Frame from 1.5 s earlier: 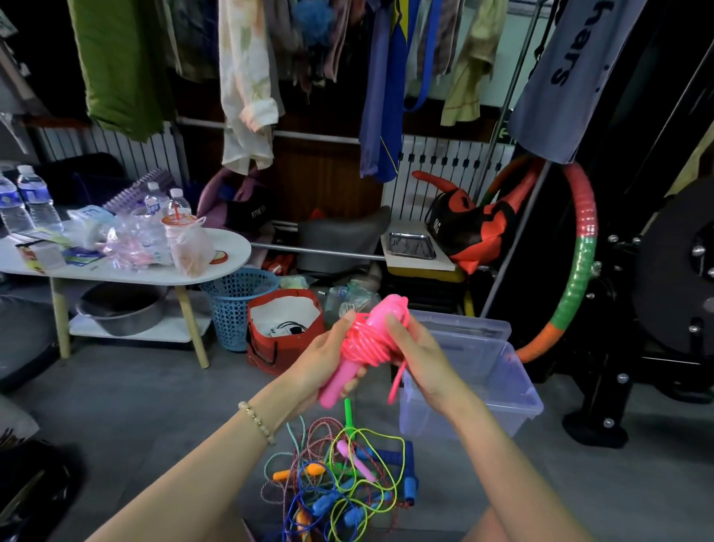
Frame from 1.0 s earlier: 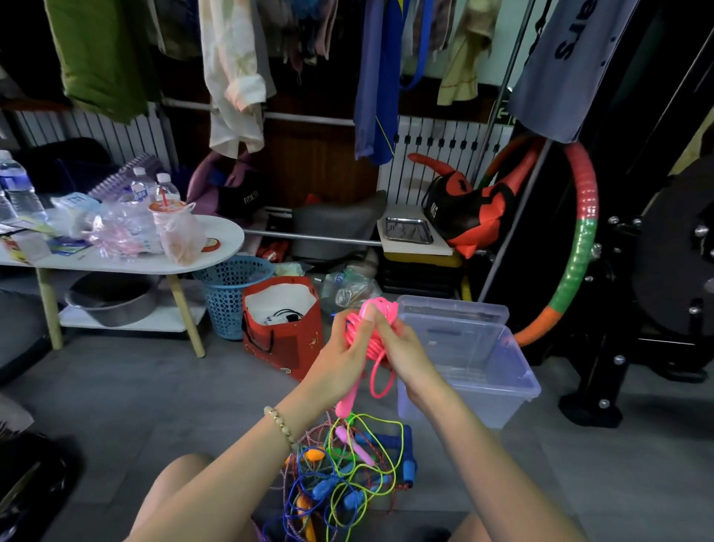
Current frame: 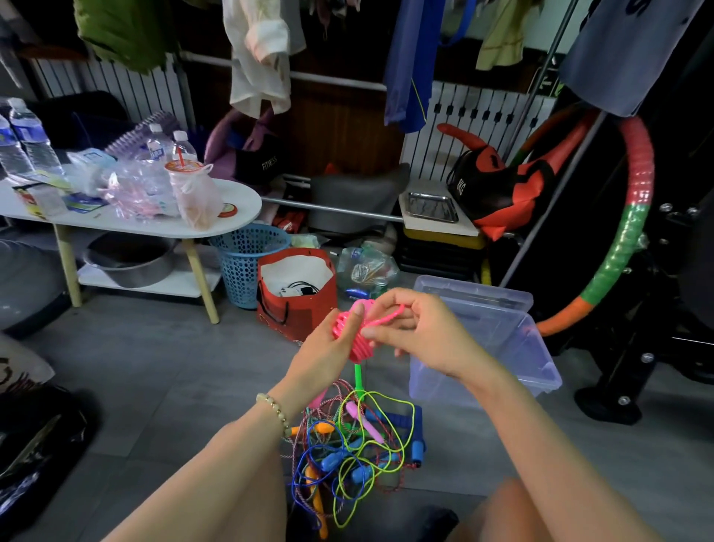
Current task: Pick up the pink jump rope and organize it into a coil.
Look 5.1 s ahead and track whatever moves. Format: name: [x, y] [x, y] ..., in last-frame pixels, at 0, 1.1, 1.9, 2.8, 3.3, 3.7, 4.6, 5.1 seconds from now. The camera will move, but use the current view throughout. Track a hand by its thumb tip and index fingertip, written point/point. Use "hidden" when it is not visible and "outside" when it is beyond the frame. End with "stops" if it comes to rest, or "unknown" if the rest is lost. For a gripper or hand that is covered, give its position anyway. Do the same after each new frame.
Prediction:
neon pink jump rope: [356, 333] [377, 334] [367, 313] [365, 319] [363, 319] [364, 334] [359, 337] [350, 345]
left hand: [365, 300]/[358, 317] [360, 290]/[380, 351] [369, 277]/[372, 313] [375, 288]/[375, 300] [370, 296]/[368, 307] [370, 314]/[368, 316] [362, 312]/[361, 318] [348, 314]/[351, 329]
right hand: [359, 335]/[366, 320] [380, 286]/[372, 267] [395, 283]/[394, 269] [382, 303]/[380, 283] [378, 306]/[373, 310] [379, 326]/[373, 329] [372, 326]/[368, 317] [354, 354]/[366, 348]

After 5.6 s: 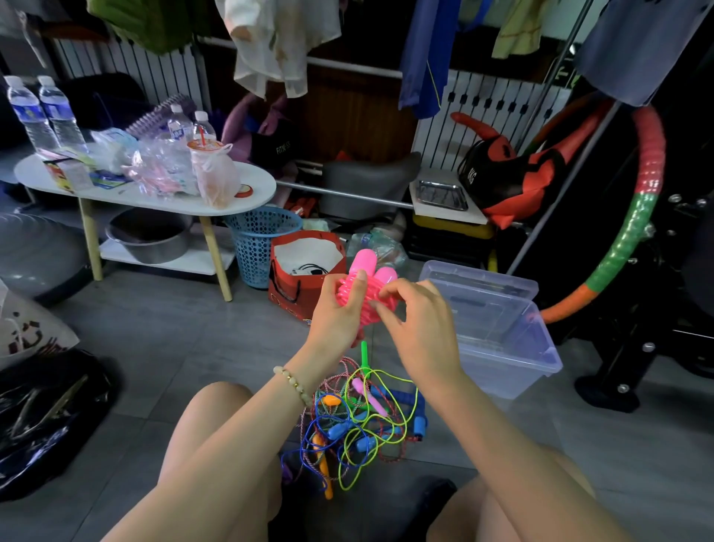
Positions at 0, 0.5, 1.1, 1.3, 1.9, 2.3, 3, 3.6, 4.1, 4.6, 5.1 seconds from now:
neon pink jump rope: [365, 294] [361, 298] [351, 293] [343, 293] [361, 299] [357, 295] [358, 307] [356, 311] [357, 320] [361, 329] [361, 309]
left hand: [361, 269]/[358, 284] [356, 278]/[354, 295] [348, 268]/[352, 288] [338, 267]/[343, 287] [376, 288]/[363, 288] [358, 288]/[355, 278] [349, 303]/[355, 293] [352, 311]/[354, 297] [352, 310]/[357, 307] [352, 307]/[355, 317] [349, 285]/[362, 307]
right hand: [371, 302]/[377, 297] [360, 310]/[370, 312] [392, 292]/[389, 322] [390, 300]/[383, 314] [379, 284]/[376, 280] [369, 276]/[371, 271] [358, 309]/[356, 295] [359, 316]/[358, 312] [361, 320]/[357, 317] [361, 343]/[362, 327] [365, 308]/[364, 300]

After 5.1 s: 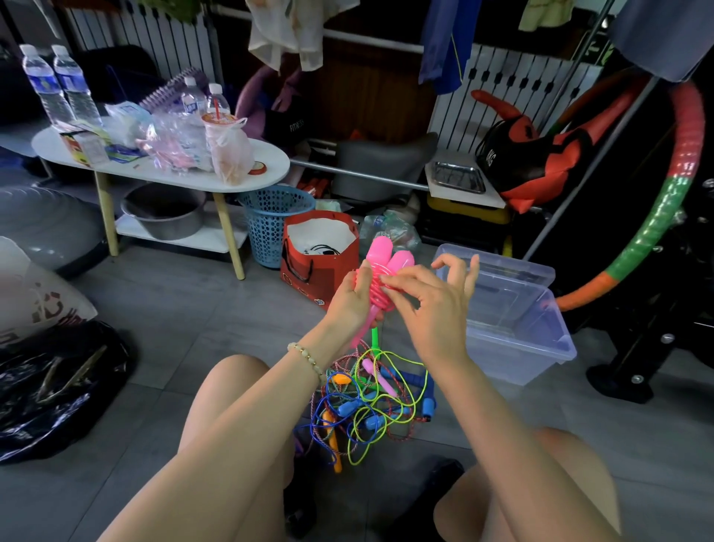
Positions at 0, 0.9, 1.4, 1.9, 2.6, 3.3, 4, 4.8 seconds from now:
neon pink jump rope: [379, 285] [364, 284] [356, 263] [314, 296] [295, 347] stops
pink jump rope with striped cord: [371, 379] [371, 379] [371, 379] [371, 379] [371, 379] [291, 418] [313, 353] [362, 290]
blue jump rope: [349, 409] [349, 409] [349, 409] [349, 409] [349, 409] [349, 409] [349, 409] [371, 349]
left hand: [366, 261]/[379, 284] [353, 258]/[367, 280] [357, 282]/[358, 279] [315, 296]/[312, 293] [298, 351]/[288, 347] [286, 401]/[277, 415] [311, 353]/[309, 358] [346, 270]/[314, 248]
right hand: [384, 284]/[383, 276] [382, 264]/[395, 252] [360, 240]/[365, 236] [316, 282]/[319, 278] [306, 343]/[304, 341] [305, 405]/[305, 405] [321, 355]/[314, 366] [390, 277]/[394, 289]

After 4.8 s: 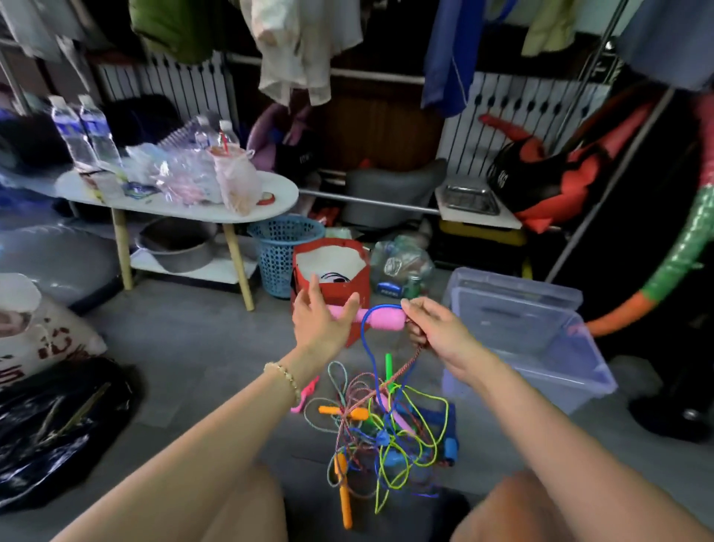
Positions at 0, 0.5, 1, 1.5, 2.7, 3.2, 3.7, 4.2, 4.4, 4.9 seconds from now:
pink jump rope with striped cord: [368, 318] [338, 280] [347, 253] [347, 206] [352, 221] [381, 267] [348, 260] [336, 233] [357, 288] [334, 238]
blue jump rope: [382, 386] [420, 401] [472, 526] stops
left hand: [352, 297]/[317, 275] [357, 278]/[332, 298] [391, 228]/[378, 252] [387, 186]/[373, 183] [396, 192]/[377, 189] [433, 265]/[420, 260] [389, 216]/[390, 237] [374, 194]/[370, 201] [412, 273]/[399, 290] [367, 186]/[353, 189]
right hand: [399, 304]/[404, 317] [451, 288]/[454, 292] [407, 234]/[394, 243] [387, 289]/[365, 292] [390, 282]/[374, 280] [437, 175]/[425, 174] [413, 212]/[399, 212] [377, 280]/[359, 283] [421, 181]/[401, 183] [373, 295]/[357, 298]

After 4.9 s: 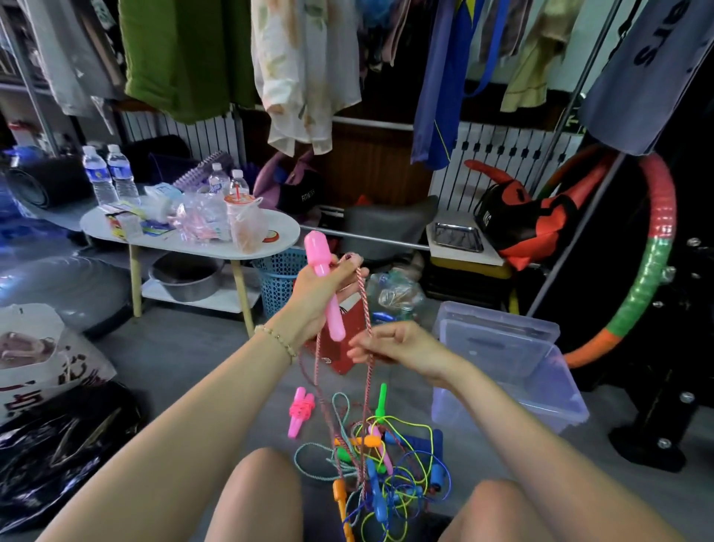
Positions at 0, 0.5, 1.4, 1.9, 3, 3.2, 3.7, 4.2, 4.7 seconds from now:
pink jump rope with striped cord: [330, 291] [352, 303] [375, 318] [354, 303] [355, 296] [376, 329] [378, 269] [385, 322] [371, 299]
left hand: [355, 256]/[345, 257] [388, 292]/[376, 290] [402, 321]/[396, 315] [384, 292]/[367, 288] [372, 271]/[375, 284] [399, 325]/[401, 326] [403, 243]/[403, 249] [406, 321]/[396, 332] [406, 253]/[398, 268]
right hand: [359, 340]/[347, 341] [398, 271]/[382, 273] [402, 258]/[387, 256] [392, 332]/[375, 338] [389, 322]/[384, 324] [406, 270]/[398, 271] [390, 330]/[380, 329] [399, 273]/[394, 272] [382, 340]/[376, 336]

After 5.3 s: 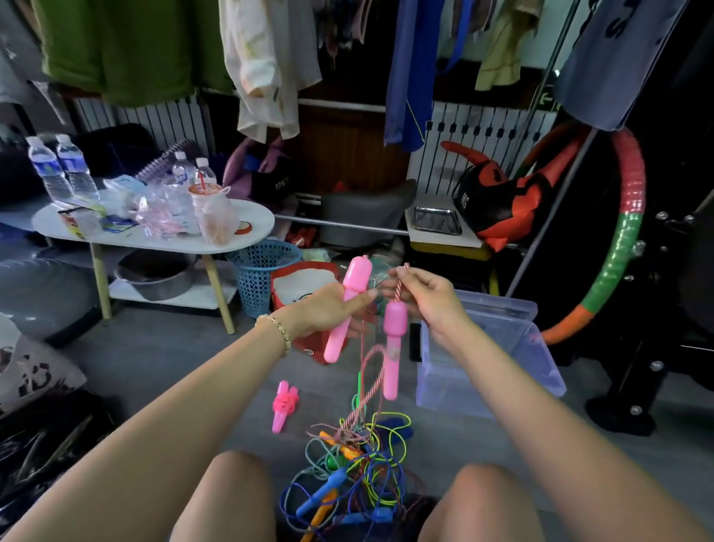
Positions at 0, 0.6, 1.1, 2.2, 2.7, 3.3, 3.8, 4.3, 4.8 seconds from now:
pink jump rope with striped cord: [369, 316] [358, 331] [358, 323] [372, 312] [365, 308] [368, 305] [378, 309] [356, 282] [409, 339]
left hand: [379, 291]/[376, 311] [380, 312]/[389, 324] [383, 327]/[387, 328] [390, 333]/[380, 334] [382, 324]/[371, 320] [382, 328]/[367, 331] [391, 329]/[379, 336] [363, 291]/[360, 294] [400, 364]/[377, 358]
right hand: [397, 270]/[388, 273] [381, 257]/[388, 257] [361, 269]/[357, 261] [374, 267]/[370, 250] [366, 265]/[366, 248] [373, 262]/[371, 247] [392, 265]/[389, 253] [405, 335]/[403, 345] [377, 301]/[385, 298]

